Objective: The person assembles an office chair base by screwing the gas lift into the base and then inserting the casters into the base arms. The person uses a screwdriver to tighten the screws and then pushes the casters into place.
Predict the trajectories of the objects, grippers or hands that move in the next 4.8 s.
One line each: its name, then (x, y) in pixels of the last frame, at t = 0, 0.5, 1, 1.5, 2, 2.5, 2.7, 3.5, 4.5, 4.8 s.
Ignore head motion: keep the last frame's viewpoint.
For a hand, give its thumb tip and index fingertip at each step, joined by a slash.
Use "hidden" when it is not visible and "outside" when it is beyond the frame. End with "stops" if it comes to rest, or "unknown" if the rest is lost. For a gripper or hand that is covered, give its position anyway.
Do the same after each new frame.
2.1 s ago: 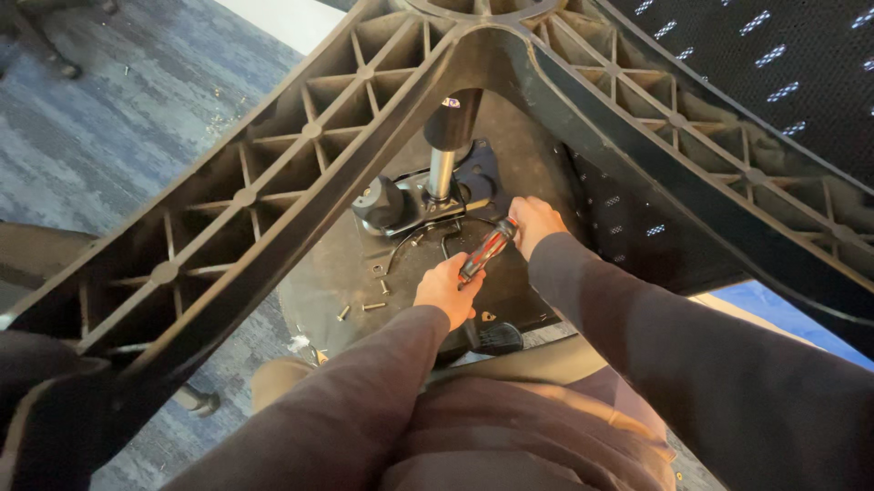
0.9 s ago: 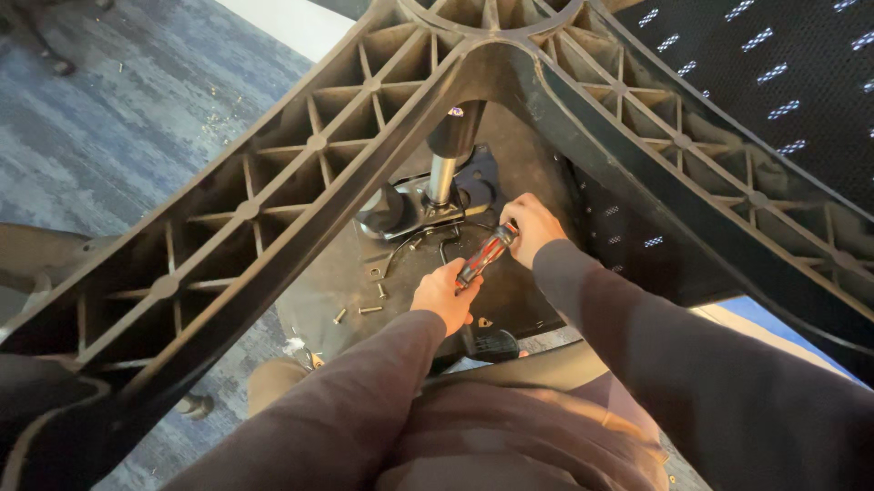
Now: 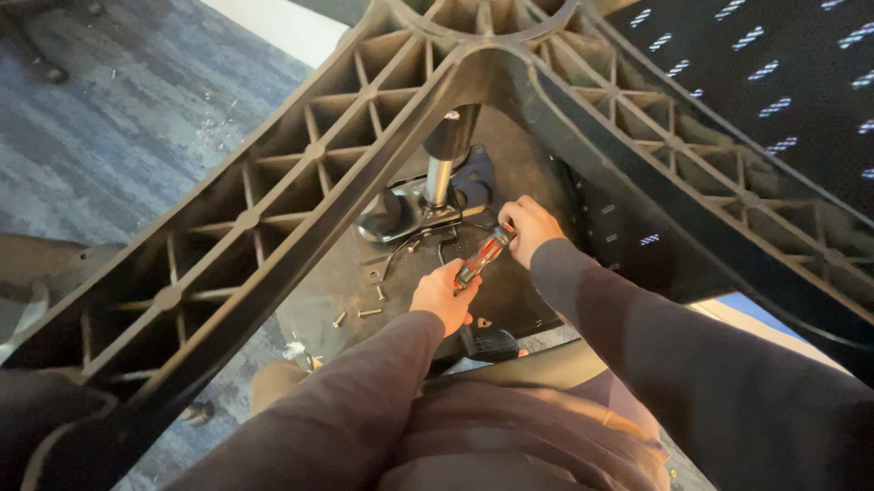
red and black screwdriver: (482, 258) (482, 260) (483, 257) (480, 259) (479, 258) (481, 257) (482, 257) (480, 256) (399, 364) (430, 386)
left hand: (479, 283)/(472, 279) (479, 283)/(473, 277) (481, 283)/(475, 278) (479, 283)/(475, 279) (479, 283)/(475, 280) (478, 281)/(475, 278) (479, 282)/(476, 277) (478, 281)/(473, 278) (372, 375)/(378, 349) (420, 392)/(434, 364)
right hand: (515, 235)/(507, 225) (511, 239)/(508, 227) (512, 240)/(514, 229) (510, 234)/(510, 224) (508, 244)/(510, 229) (508, 226)/(521, 221) (514, 236)/(511, 224) (508, 242)/(506, 229) (433, 336)/(427, 346) (434, 384)/(451, 381)

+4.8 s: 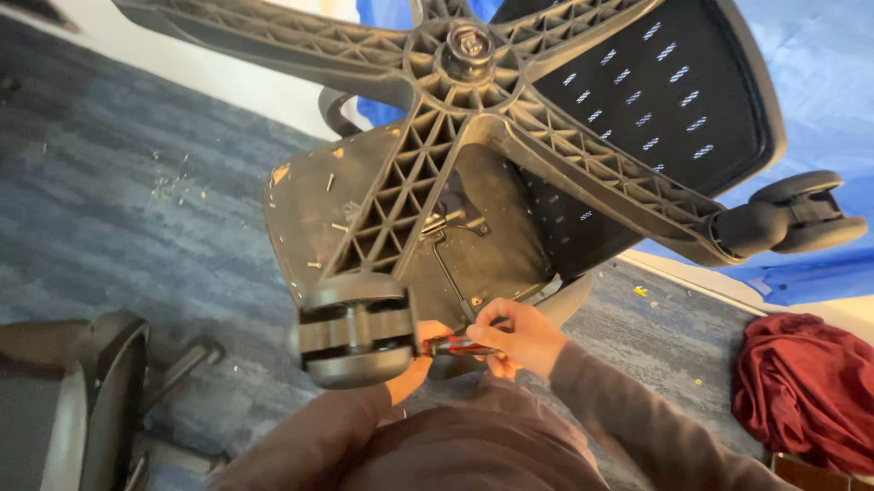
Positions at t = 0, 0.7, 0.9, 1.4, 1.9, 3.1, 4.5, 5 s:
red and black screwdriver: (457, 345) (649, 262) (618, 166) (550, 96) (523, 40) (506, 19) (484, 55) (485, 51)
left hand: (444, 359)/(452, 334) (284, 281)/(311, 259) (320, 268)/(355, 224) (376, 225)/(383, 183) (486, 120)/(473, 51) (484, 95)/(481, 38) (464, 100)/(442, 65) (462, 101)/(447, 70)
right hand: (469, 331)/(477, 331) (730, 264)/(705, 252) (644, 168)/(657, 150) (555, 80)/(586, 54) (499, 59)/outside (476, 46)/outside (450, 63)/(464, 18) (443, 71)/(467, 26)

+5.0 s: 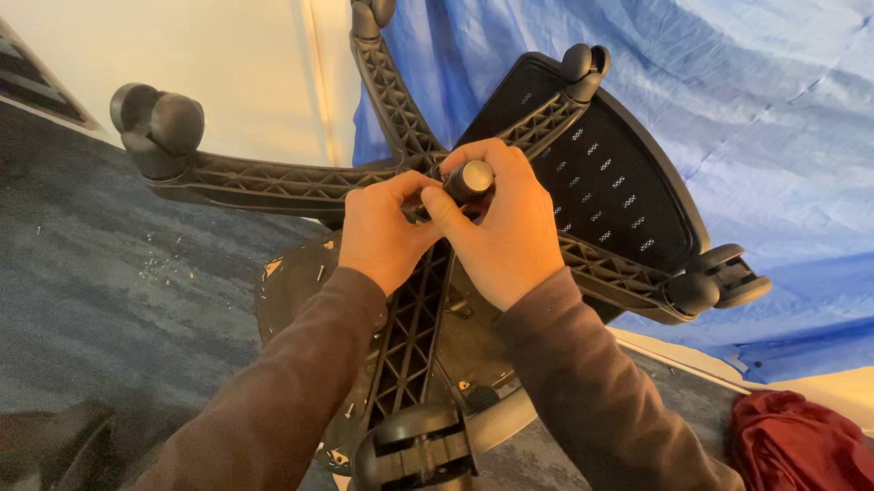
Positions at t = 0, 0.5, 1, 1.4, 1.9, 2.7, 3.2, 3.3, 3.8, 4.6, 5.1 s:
red and black screwdriver: (464, 185) (465, 172) (458, 150) (440, 151) (460, 152) (437, 148) (450, 149) (439, 139) (438, 143) (446, 147) (419, 148)
left hand: (446, 213)/(434, 190) (459, 199)/(434, 172) (454, 200)/(437, 159) (450, 206)/(426, 166) (451, 202)/(425, 165) (437, 195)/(413, 170) (441, 201)/(430, 161) (440, 199)/(423, 165) (439, 195)/(418, 163) (437, 197)/(413, 172) (427, 197)/(410, 163)
right hand: (434, 198)/(451, 169) (432, 181)/(442, 154) (436, 162)/(448, 118) (424, 175)/(426, 129) (427, 158)/(441, 138) (414, 162)/(414, 125) (426, 159)/(428, 116) (421, 159)/(422, 105) (411, 154)/(409, 114) (422, 166)/(423, 117) (405, 173)/(402, 121)

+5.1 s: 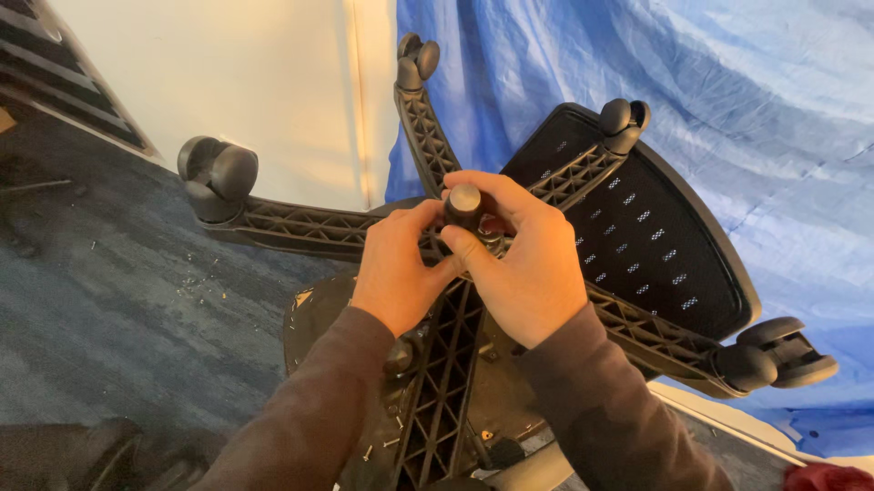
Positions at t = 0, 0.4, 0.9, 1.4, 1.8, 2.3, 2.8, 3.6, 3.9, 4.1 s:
red and black screwdriver: (463, 210) (468, 203) (492, 199) (508, 203) (505, 218) (483, 203) (482, 184) (480, 184) (468, 186) (447, 190)
left hand: (465, 252)/(450, 217) (474, 251)/(459, 217) (485, 245)/(474, 204) (489, 246)/(470, 212) (488, 259)/(476, 221) (476, 248)/(463, 209) (477, 238)/(456, 204) (470, 240)/(449, 212) (474, 242)/(456, 215) (466, 239)/(436, 208)
right hand: (447, 234)/(448, 183) (456, 225)/(456, 174) (477, 220)/(479, 162) (483, 222)/(486, 177) (476, 230)/(487, 197) (458, 215)/(464, 168) (463, 202)/(455, 166) (455, 198)/(453, 151) (445, 206)/(439, 174) (437, 213)/(442, 176)

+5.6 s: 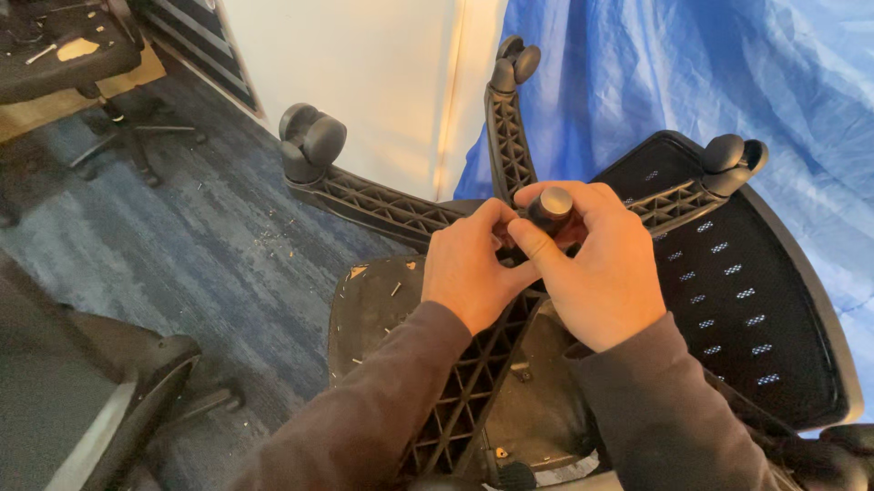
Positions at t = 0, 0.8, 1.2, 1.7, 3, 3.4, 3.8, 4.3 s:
red and black screwdriver: (545, 215) (569, 212) (578, 219) (554, 214) (536, 195) (539, 194) (526, 195) (527, 194)
left hand: (543, 260)/(515, 229) (535, 268)/(522, 234) (549, 271)/(524, 238) (545, 262)/(529, 225) (528, 249)/(518, 215) (527, 250)/(518, 217) (525, 252)/(510, 214) (520, 253)/(500, 221)
right hand: (519, 229)/(530, 192) (540, 221)/(549, 189) (541, 232)/(547, 197) (533, 233)/(538, 184) (521, 217)/(521, 166) (527, 211)/(525, 160) (515, 210)/(510, 159) (503, 213)/(500, 169)

